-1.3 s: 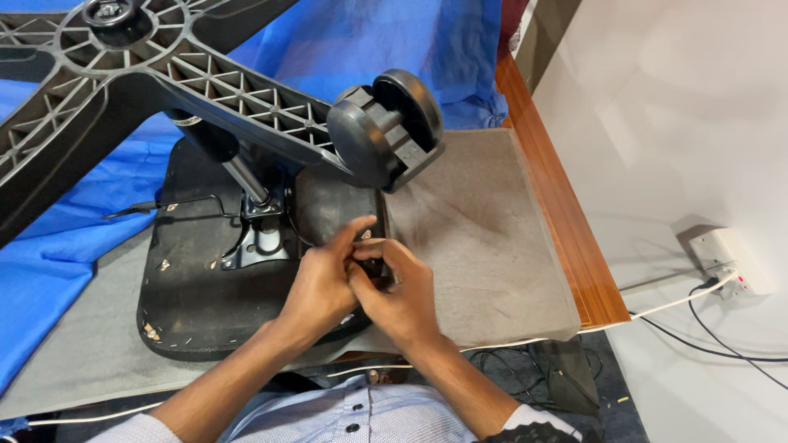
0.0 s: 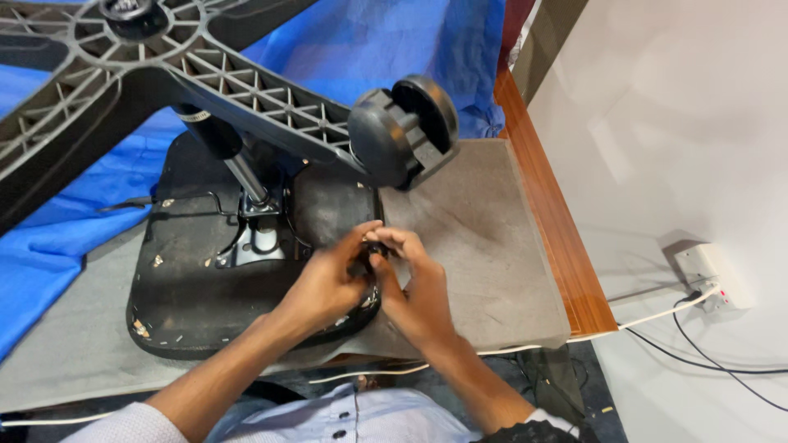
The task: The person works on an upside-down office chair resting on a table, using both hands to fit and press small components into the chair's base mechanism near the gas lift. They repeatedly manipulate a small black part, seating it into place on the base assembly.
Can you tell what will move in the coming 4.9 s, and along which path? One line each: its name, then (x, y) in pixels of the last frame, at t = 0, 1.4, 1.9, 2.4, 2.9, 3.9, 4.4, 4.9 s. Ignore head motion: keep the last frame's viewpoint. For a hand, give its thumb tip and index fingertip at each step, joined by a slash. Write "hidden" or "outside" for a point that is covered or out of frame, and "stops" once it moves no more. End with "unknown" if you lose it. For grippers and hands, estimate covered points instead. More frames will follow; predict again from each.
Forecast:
black-handled screwdriver: (371, 253) (256, 265) (294, 247) (402, 225) (390, 198) (381, 196) stops
black star-shaped chair base with casters: (135, 31) (135, 31) (135, 31) (142, 73) (166, 51) (141, 54) stops
left hand: (374, 273)/(383, 223) (284, 256)/(249, 261) (326, 258)/(290, 236) (292, 112)/(336, 139) (315, 87)/(348, 117) (376, 192)/(370, 188) stops
right hand: (375, 256)/(378, 231) (345, 288)/(352, 285) (316, 281)/(310, 213) (388, 208)/(411, 176) (373, 199)/(387, 167) (371, 204)/(370, 171) stops

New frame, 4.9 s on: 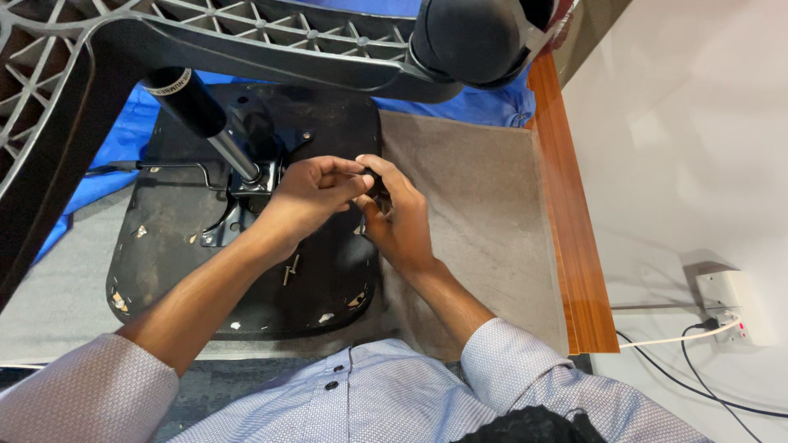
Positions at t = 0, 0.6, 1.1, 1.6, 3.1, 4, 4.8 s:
black-handled screwdriver: (373, 187) (372, 185) (376, 182) (359, 189) (360, 200) (351, 203) (347, 197)
left hand: (368, 182)/(365, 176) (368, 178)/(365, 172) (366, 177)/(369, 148) (360, 172)/(358, 142) (358, 198)/(346, 174) (365, 210)/(361, 178) (363, 208)/(357, 173)
right hand: (359, 197)/(362, 159) (358, 192)/(362, 155) (366, 183)/(359, 153) (352, 200)/(350, 167) (351, 215)/(341, 181) (343, 222)/(345, 190) (353, 222)/(348, 182)

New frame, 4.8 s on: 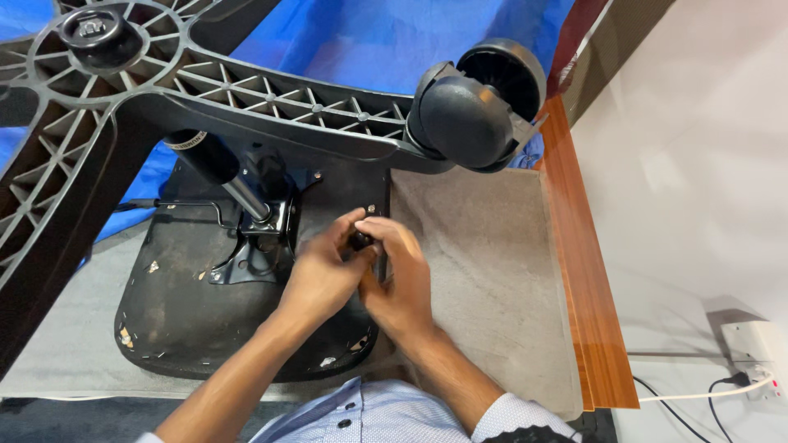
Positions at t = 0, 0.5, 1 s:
left hand: (376, 252)/(371, 217) (380, 251)/(365, 225) (376, 253)/(359, 228)

